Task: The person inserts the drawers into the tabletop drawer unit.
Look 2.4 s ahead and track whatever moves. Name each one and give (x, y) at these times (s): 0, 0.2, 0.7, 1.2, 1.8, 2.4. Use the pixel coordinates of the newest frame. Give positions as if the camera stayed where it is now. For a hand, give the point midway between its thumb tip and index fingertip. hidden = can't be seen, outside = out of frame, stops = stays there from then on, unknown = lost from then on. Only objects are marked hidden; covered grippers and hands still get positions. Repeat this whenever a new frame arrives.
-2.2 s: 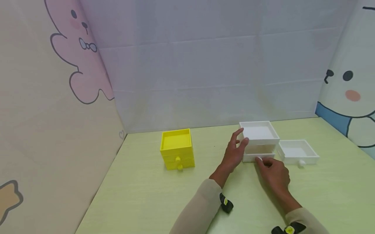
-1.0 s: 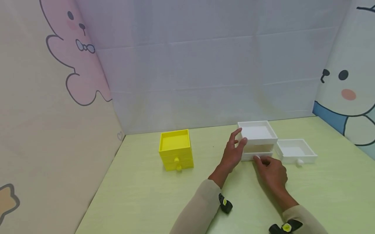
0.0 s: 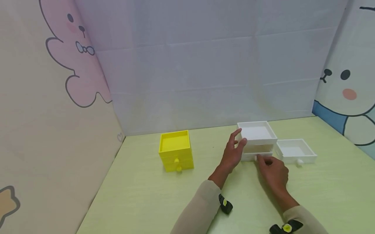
right hand: (259, 158) (262, 158) (272, 158) (279, 160) (284, 159) (292, 157)

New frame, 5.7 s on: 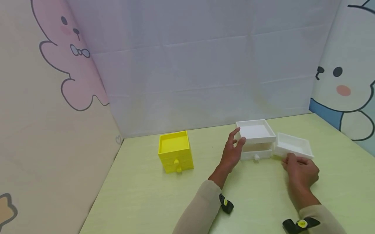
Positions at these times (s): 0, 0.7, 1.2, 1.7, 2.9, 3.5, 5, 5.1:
white plastic drawer with knob: (294, 147) (297, 147) (300, 147) (302, 147) (301, 151) (299, 151) (284, 156) (283, 156)
right hand: (291, 157) (295, 157) (299, 158) (301, 159) (300, 162) (298, 163) (287, 167) (287, 167)

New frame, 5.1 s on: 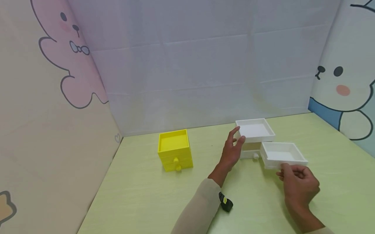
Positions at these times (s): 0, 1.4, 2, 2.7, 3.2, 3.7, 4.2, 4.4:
white plastic drawer with knob: (282, 155) (270, 155) (267, 155) (264, 155) stops
right hand: (286, 166) (272, 166) (267, 167) (265, 167) stops

